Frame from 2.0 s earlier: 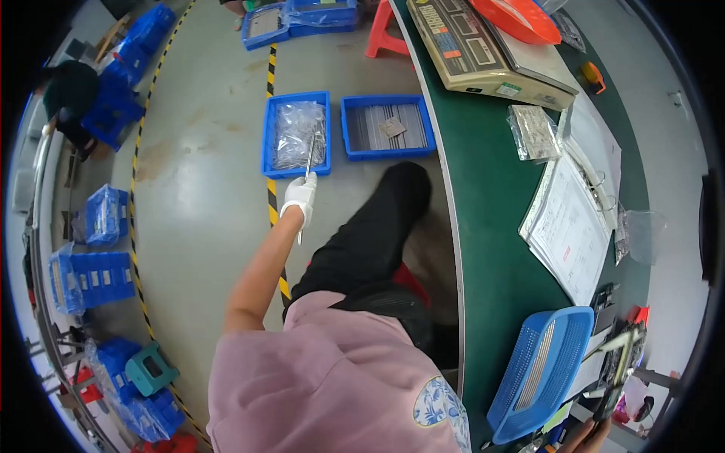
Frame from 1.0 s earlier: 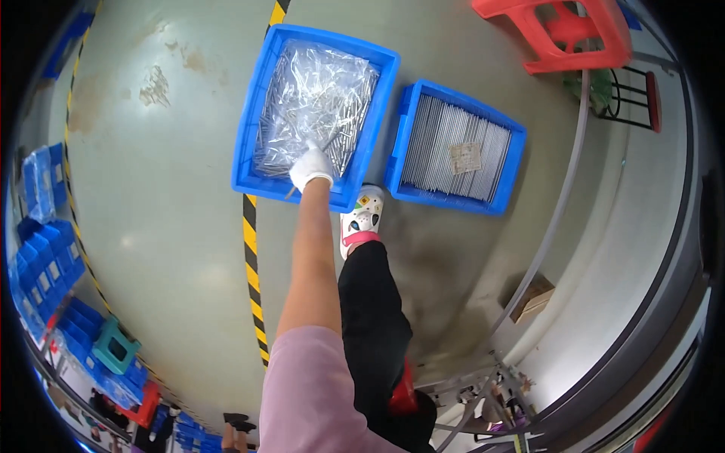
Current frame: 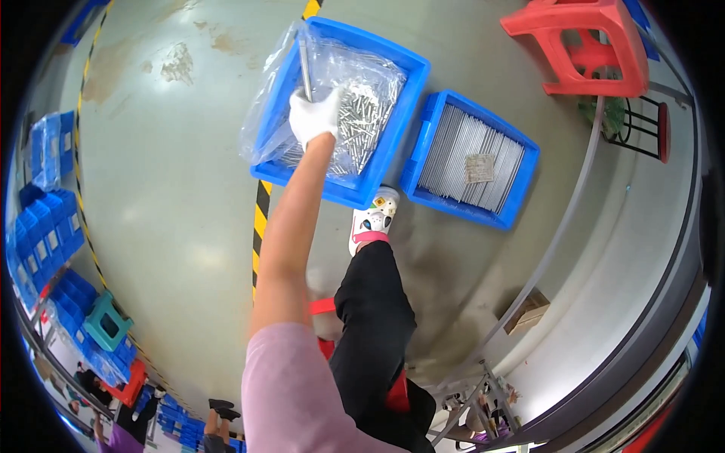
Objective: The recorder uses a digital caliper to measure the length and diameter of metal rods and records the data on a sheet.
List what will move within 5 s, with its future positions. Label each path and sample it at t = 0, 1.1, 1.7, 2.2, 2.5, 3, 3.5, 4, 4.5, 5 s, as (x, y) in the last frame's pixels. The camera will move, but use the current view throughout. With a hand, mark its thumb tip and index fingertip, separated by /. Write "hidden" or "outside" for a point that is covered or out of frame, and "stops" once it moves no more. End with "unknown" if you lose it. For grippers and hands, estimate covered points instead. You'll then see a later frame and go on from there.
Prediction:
steel rod: (309, 96) (303, 166) (291, 153) (305, 161) (311, 164) (310, 168) (367, 303) (431, 438) outside outside
left hand: (339, 89)/(307, 95) (306, 169)/(302, 172) (298, 161)/(293, 165) (306, 171)/(304, 171) (312, 177)/(310, 175) (318, 166)/(309, 172) (431, 246)/(437, 237) unknown

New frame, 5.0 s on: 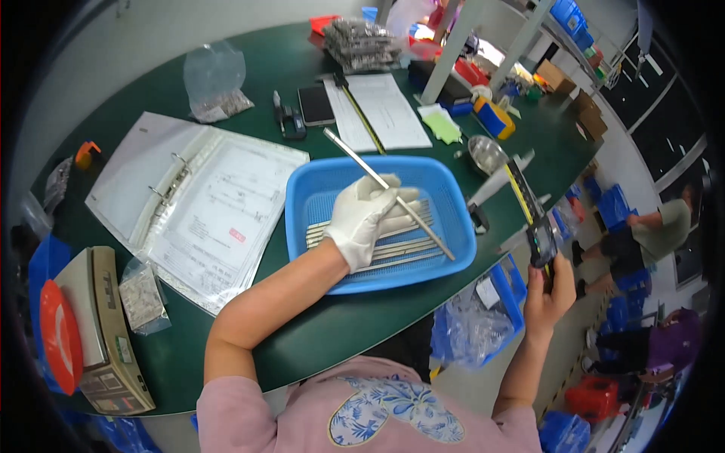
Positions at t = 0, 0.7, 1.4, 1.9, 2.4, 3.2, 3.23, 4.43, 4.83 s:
digital caliper: (539, 236) (485, 207) (455, 206) (449, 204) (442, 204) (438, 203) (438, 203) (457, 193) (555, 215)
steel rod: (392, 193) (383, 206) (368, 209) (368, 209) (369, 212) (368, 212) (367, 212) (365, 205) (394, 257)
left hand: (395, 189)/(393, 184) (401, 209)/(397, 204) (382, 211)/(382, 206) (380, 210)/(380, 206) (376, 210)/(376, 206) (370, 209)/(372, 204) (370, 209)/(372, 204) (369, 200)/(377, 201) (376, 270)/(380, 267)
right hand: (533, 265)/(550, 244) (497, 234)/(507, 210) (470, 227)/(484, 207) (463, 228)/(478, 208) (464, 230)/(478, 203) (461, 232)/(475, 207) (460, 232)/(475, 208) (468, 230)/(484, 211) (542, 245)/(550, 239)

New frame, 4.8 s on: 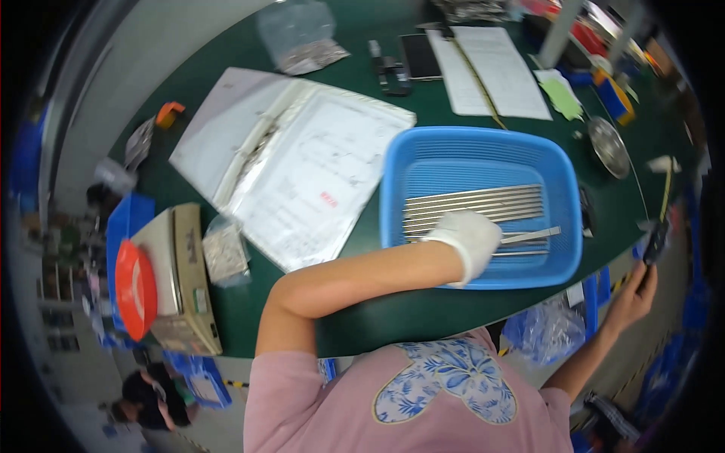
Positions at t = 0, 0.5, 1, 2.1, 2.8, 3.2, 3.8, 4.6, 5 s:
digital caliper: (658, 232) (647, 217) (640, 208) (532, 138) (553, 136) (540, 167) (531, 144) (499, 160) (485, 172)
steel rod: hidden (478, 190) (498, 177) (450, 192) (462, 198) (469, 207) (463, 198) (441, 204) (441, 204)
left hand: (472, 251)/(476, 247) (491, 200)/(491, 190) (492, 190)/(490, 186) (469, 198)/(474, 195) (483, 201)/(486, 207) (479, 205)/(472, 207) (479, 197)/(468, 196) (465, 203)/(454, 201) (466, 204)/(460, 202)
right hand: (639, 263)/(648, 257) (633, 254)/(641, 245) (626, 249)/(636, 239) (545, 186)/(566, 158) (554, 180)/(570, 156) (561, 206)/(586, 154) (549, 182)/(565, 140) (527, 185)/(542, 145) (518, 193)/(532, 150)

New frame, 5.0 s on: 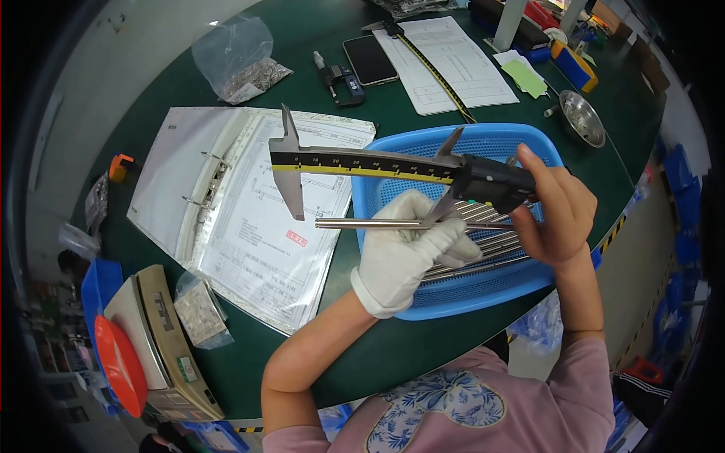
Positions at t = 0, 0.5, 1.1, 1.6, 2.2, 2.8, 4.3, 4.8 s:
digital caliper: (473, 179) (477, 174) (483, 166) (458, 167) (488, 153) (507, 142) (504, 141) (463, 151)
steel rod: (426, 224) (430, 222) (442, 222) (427, 225) (444, 220) (453, 212) (453, 208) (431, 215)
left hand: (456, 220)/(447, 217) (457, 216)/(450, 215) (468, 218)/(456, 218) (455, 218)/(451, 217) (473, 214)/(467, 218) (477, 219)/(475, 210) (477, 220)/(479, 208) (450, 216)/(457, 209)
right hand: (513, 196)/(526, 145) (512, 195)/(523, 149) (514, 194)/(538, 165) (503, 195)/(528, 172) (519, 187)/(535, 158) (535, 182)/(542, 149) (530, 179)/(540, 147) (505, 184)/(524, 151)

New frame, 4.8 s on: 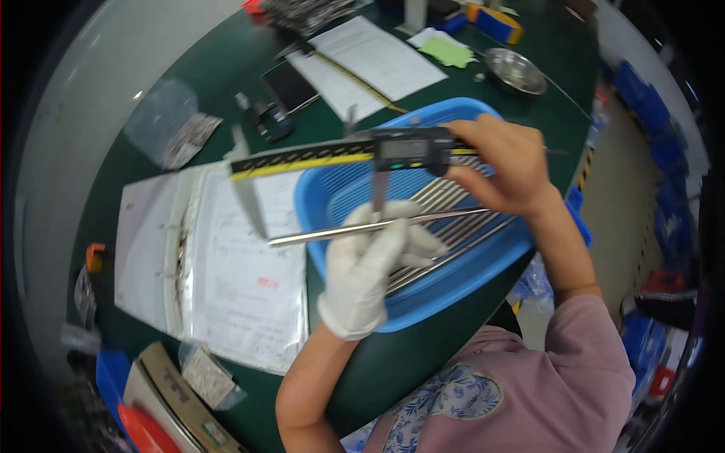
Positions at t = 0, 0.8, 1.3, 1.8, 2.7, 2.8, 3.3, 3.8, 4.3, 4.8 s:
digital caliper: (397, 149) (479, 54) (407, 83) (383, 168) (421, 197) (407, 197) (407, 132) (434, 157) (441, 157) (447, 156)
steel rod: (383, 224) (369, 220) (398, 193) (362, 200) (380, 239) (381, 243) (385, 231) (389, 236) (394, 230) (402, 228)
left hand: (401, 220)/(409, 209) (377, 212)/(397, 205) (415, 222)/(410, 186) (401, 221)/(388, 214) (407, 232)/(412, 217) (393, 236)/(399, 221) (413, 226)/(420, 205) (416, 233)/(426, 212) (416, 229)/(427, 210) (425, 227)/(437, 212)
right hand: (450, 168)/(459, 128) (506, 100)/(508, 76) (433, 131)/(437, 123) (444, 245)/(438, 213) (482, 217)/(471, 203) (473, 218)/(460, 203) (468, 176)/(458, 119) (497, 178)/(481, 114) (497, 176)/(488, 103) (508, 177)/(489, 101)

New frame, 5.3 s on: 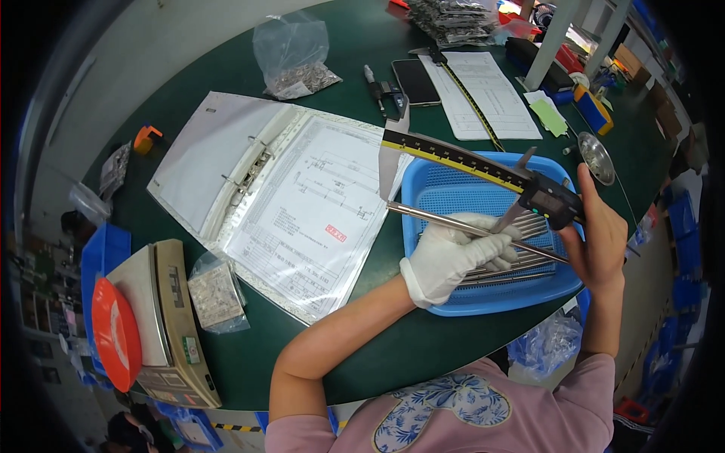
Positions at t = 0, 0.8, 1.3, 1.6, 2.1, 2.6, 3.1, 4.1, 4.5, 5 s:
digital caliper: (536, 193) (514, 186) (527, 187) (515, 184) (507, 182) (506, 180) (505, 181) (645, 206) (637, 213) (626, 212)
steel rod: (484, 232) (482, 232) (484, 232) (485, 232) (486, 232) (487, 232) (485, 215) (483, 194) (492, 201) (492, 201)
right hand: (554, 224)/(579, 164) (543, 220)/(565, 163) (547, 222)/(566, 168) (539, 217)/(556, 177) (533, 216)/(550, 181) (530, 215)/(547, 177) (531, 215)/(547, 178) (630, 233)/(651, 218) (625, 240)/(644, 225) (615, 242)/(636, 225)

